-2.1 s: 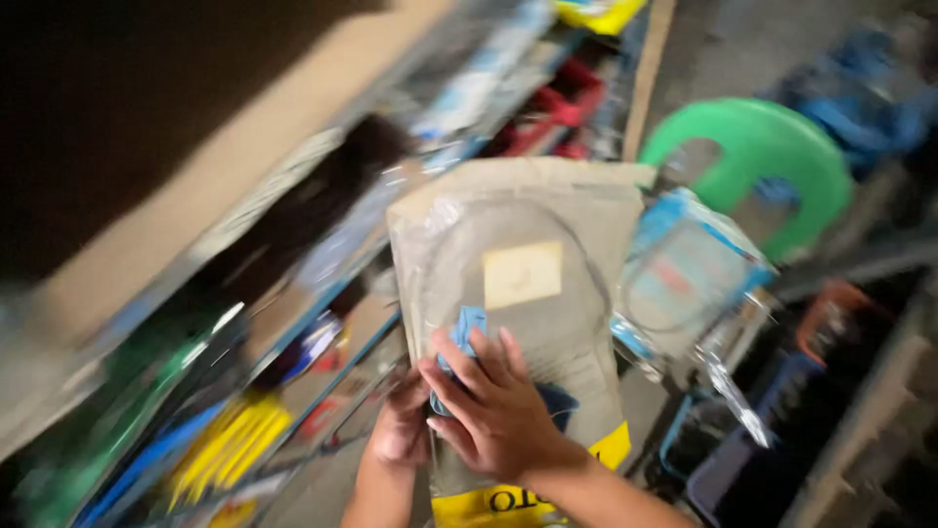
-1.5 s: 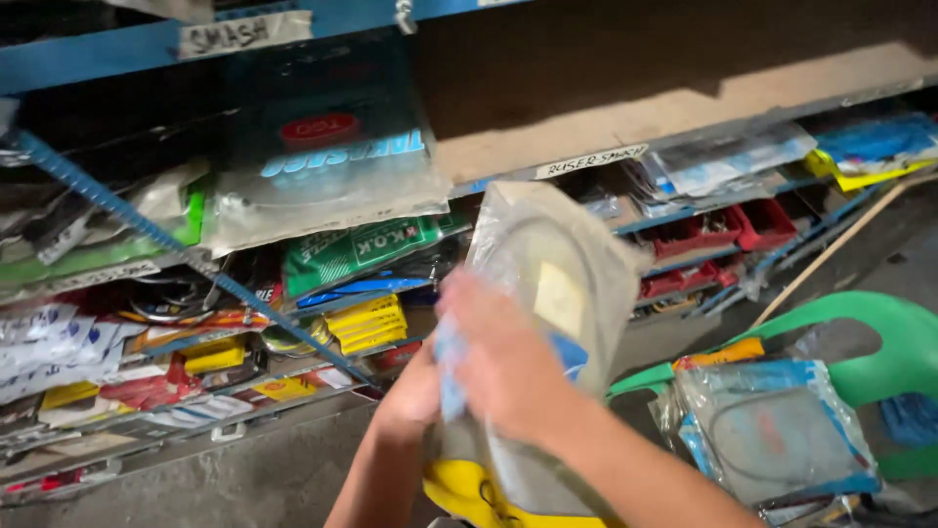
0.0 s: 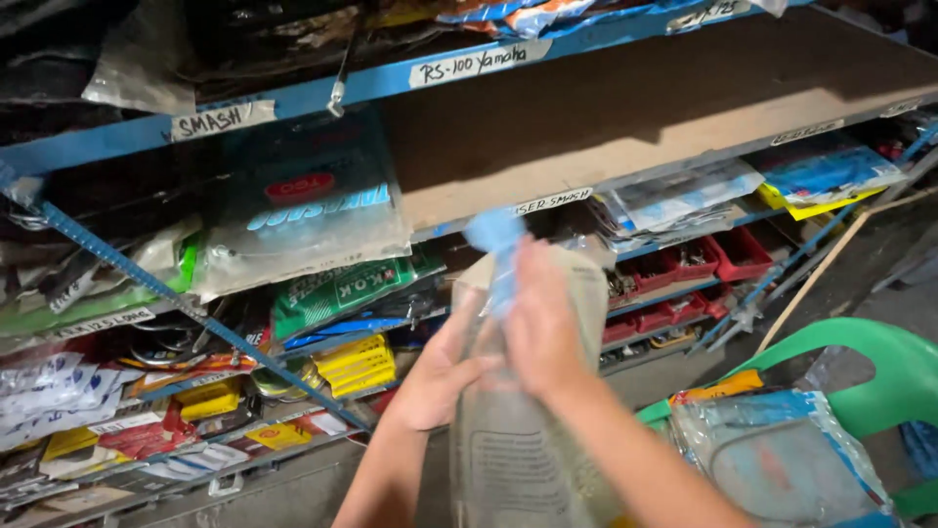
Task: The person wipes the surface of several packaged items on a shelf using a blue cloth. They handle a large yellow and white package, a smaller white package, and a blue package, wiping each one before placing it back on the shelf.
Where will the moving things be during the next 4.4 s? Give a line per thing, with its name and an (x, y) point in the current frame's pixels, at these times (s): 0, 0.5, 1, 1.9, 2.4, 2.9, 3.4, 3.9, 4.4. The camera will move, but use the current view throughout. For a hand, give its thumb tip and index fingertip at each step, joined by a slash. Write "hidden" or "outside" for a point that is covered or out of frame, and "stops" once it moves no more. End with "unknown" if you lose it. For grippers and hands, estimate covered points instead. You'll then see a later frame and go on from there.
clear Makoto cable package with yellow header: (528, 389) (511, 393) (511, 384) (581, 345) (556, 345) (544, 357) (544, 345) (490, 374) (490, 350)
blue cloth: (498, 257) (498, 251) (569, 225) (493, 303) (487, 301) (437, 334) (450, 293) (559, 243) (538, 246)
left hand: (496, 362)/(482, 288) (468, 358)/(448, 292) (452, 384)/(445, 309) (506, 352)/(513, 335) (466, 330)/(471, 320) (463, 325)/(480, 303) (426, 336)/(438, 306) (380, 336)/(413, 304) (465, 413)/(456, 337)
right hand: (511, 303)/(512, 257) (500, 292)/(503, 255) (566, 260)/(588, 216) (511, 340)/(487, 297) (476, 335)/(475, 290) (459, 367)/(440, 321) (470, 330)/(464, 281) (575, 259)/(565, 260) (549, 283)/(550, 280)

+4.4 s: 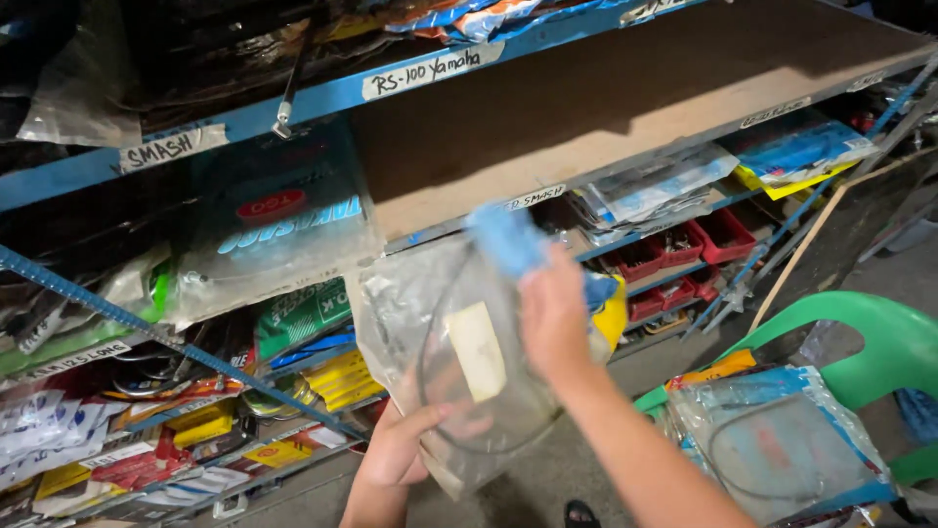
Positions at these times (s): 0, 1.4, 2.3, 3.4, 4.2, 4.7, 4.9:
clear Makoto cable package with yellow header: (469, 352) (537, 330) (555, 356) (501, 302) (519, 253) (513, 255) (477, 247)
blue cloth: (516, 246) (603, 263) (554, 304) (578, 242) (496, 330) (470, 310) (512, 408)
left hand: (443, 416)/(434, 340) (449, 344)/(399, 287) (473, 363)/(466, 336) (480, 359)/(469, 310) (450, 321)/(468, 310) (418, 289)/(450, 268) (378, 281)/(429, 250)
right hand: (527, 283)/(528, 280) (621, 348)/(614, 313) (461, 351)/(442, 323) (571, 260)/(597, 214) (448, 392)/(433, 350) (436, 371)/(436, 312) (468, 463)/(453, 423)

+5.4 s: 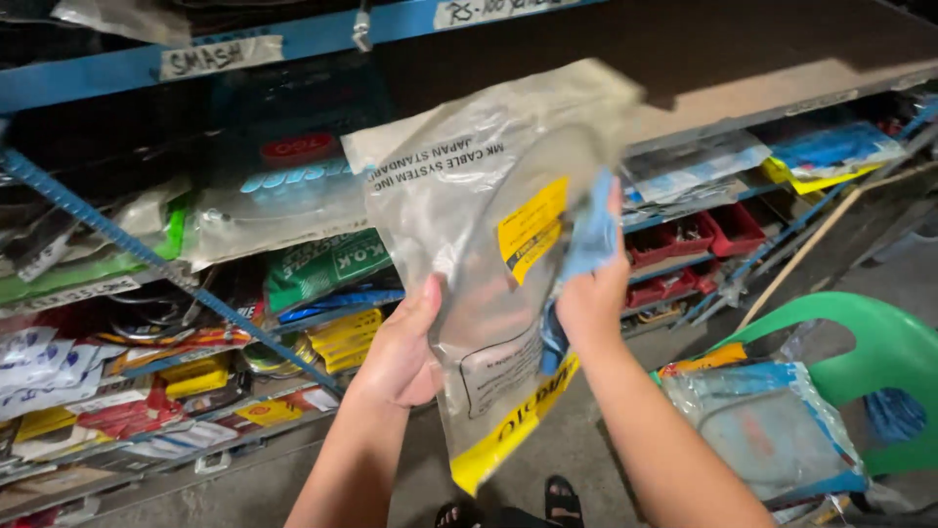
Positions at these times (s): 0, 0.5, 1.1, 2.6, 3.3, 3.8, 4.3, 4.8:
clear Makoto cable package with yellow header: (491, 264) (488, 312) (467, 301) (530, 302) (492, 320) (533, 304) (545, 310) (492, 341)
blue cloth: (586, 249) (589, 216) (561, 308) (498, 291) (560, 192) (462, 279) (474, 295) (517, 283)
left hand: (443, 274)/(471, 263) (434, 317)/(457, 312) (401, 276)/(393, 249) (469, 272)/(471, 247) (441, 270)/(464, 256) (463, 280)/(472, 259) (488, 313)/(509, 332) (463, 316)/(486, 310)
right hand: (590, 252)/(617, 181) (580, 212)/(610, 190) (557, 280)/(565, 283) (486, 295)/(489, 233) (565, 194)/(591, 136) (472, 289)/(478, 225) (463, 293)/(474, 263) (523, 278)/(517, 256)

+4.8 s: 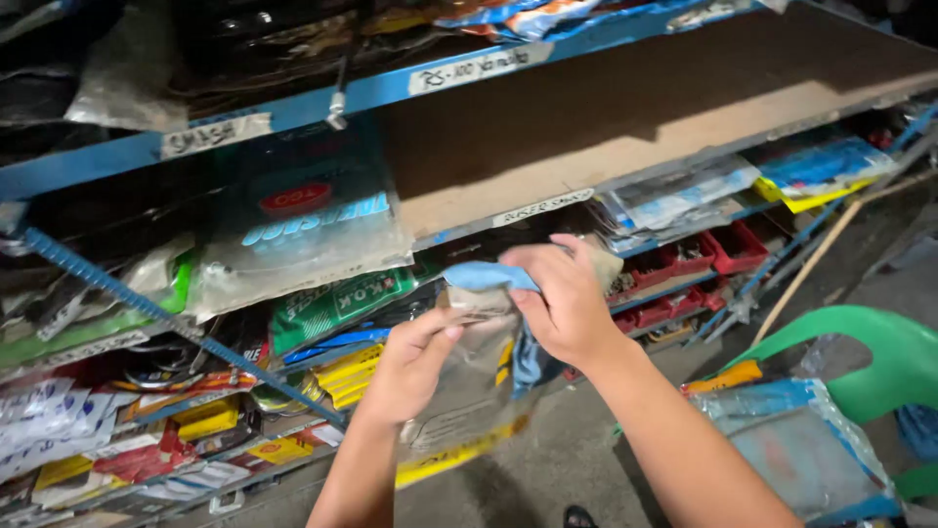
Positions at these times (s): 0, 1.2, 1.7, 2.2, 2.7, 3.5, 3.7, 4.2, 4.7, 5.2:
clear Makoto cable package with yellow header: (484, 352) (532, 331) (496, 291) (496, 274) (494, 278) (515, 281) (504, 310) (505, 326) (500, 326) (509, 358)
blue cloth: (506, 293) (481, 294) (446, 310) (439, 333) (438, 335) (452, 282) (513, 237) (509, 275) (483, 335) (527, 290)
left hand: (455, 328)/(478, 322) (465, 332)/(489, 307) (421, 290)/(440, 254) (411, 264)/(438, 228) (398, 266)/(452, 239) (471, 331)/(461, 286) (478, 337)/(464, 286) (454, 323)/(441, 280) (411, 301)/(436, 287) (474, 326)/(495, 289)
right hand: (510, 289)/(506, 267) (465, 309)/(448, 295) (449, 360)/(433, 320) (443, 376)/(429, 350) (430, 367)/(422, 351) (446, 303)/(440, 292) (513, 226)/(513, 223) (493, 273)/(496, 266) (450, 350)/(430, 327) (530, 273)/(537, 291)

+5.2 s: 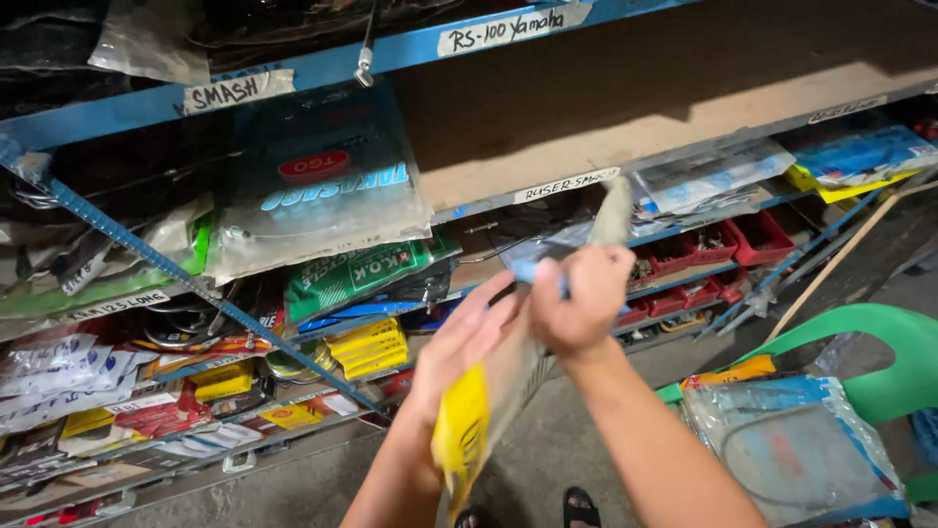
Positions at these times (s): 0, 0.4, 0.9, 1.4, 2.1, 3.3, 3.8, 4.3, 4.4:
clear Makoto cable package with yellow header: (520, 345) (536, 303) (524, 283) (539, 297) (555, 314) (562, 359) (558, 353) (531, 259) (539, 257)
blue cloth: (539, 276) (576, 348) (583, 261) (568, 312) (494, 278) (511, 252) (572, 235) (469, 374) (497, 377)
left hand: (485, 313)/(506, 274) (451, 415)/(435, 422) (489, 344)/(484, 302) (495, 363)/(492, 313) (511, 379)/(536, 336) (478, 395)/(489, 389) (466, 392)/(495, 373) (488, 334)/(502, 297) (474, 327)/(494, 293)
right hand: (542, 258)/(549, 277) (662, 202)/(640, 245) (597, 263)/(636, 226) (476, 284)/(483, 222) (508, 274)/(509, 214) (540, 212)/(524, 218) (607, 195)/(627, 208) (492, 379)/(489, 327) (490, 405)/(486, 348)

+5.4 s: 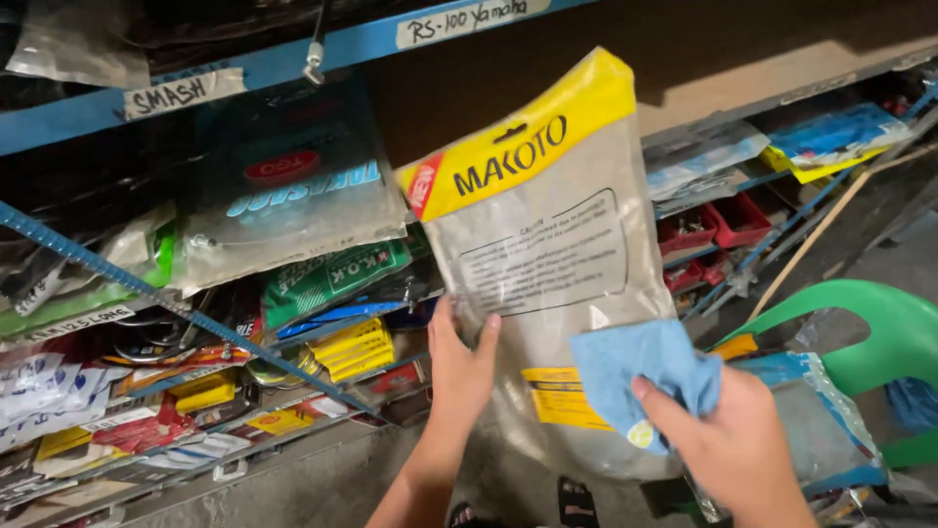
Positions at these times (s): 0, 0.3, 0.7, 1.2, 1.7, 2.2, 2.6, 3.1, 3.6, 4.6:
clear Makoto cable package with yellow header: (545, 264) (472, 290) (523, 288) (517, 285) (584, 434) (500, 355) (363, 270) (304, 216) (296, 191) (295, 179)
blue cloth: (642, 374) (538, 466) (580, 369) (586, 332) (606, 320) (628, 265) (484, 171) (450, 175) (448, 284) (443, 264)
left hand: (495, 325)/(449, 296) (485, 415)/(522, 373) (498, 405)/(534, 372) (485, 396)/(506, 396) (416, 446)/(439, 439) (303, 411)/(324, 364) (211, 264)/(194, 234) (184, 276)/(157, 251) (176, 253)/(155, 213) (199, 260)/(179, 243)
right hand: (647, 399)/(663, 408) (551, 483)/(527, 422) (596, 350)/(597, 282) (595, 329)/(590, 292) (636, 337)/(586, 359) (618, 321)/(604, 267) (450, 174)/(458, 183) (397, 196)/(416, 191) (429, 231)/(439, 212) (426, 207)/(425, 212)

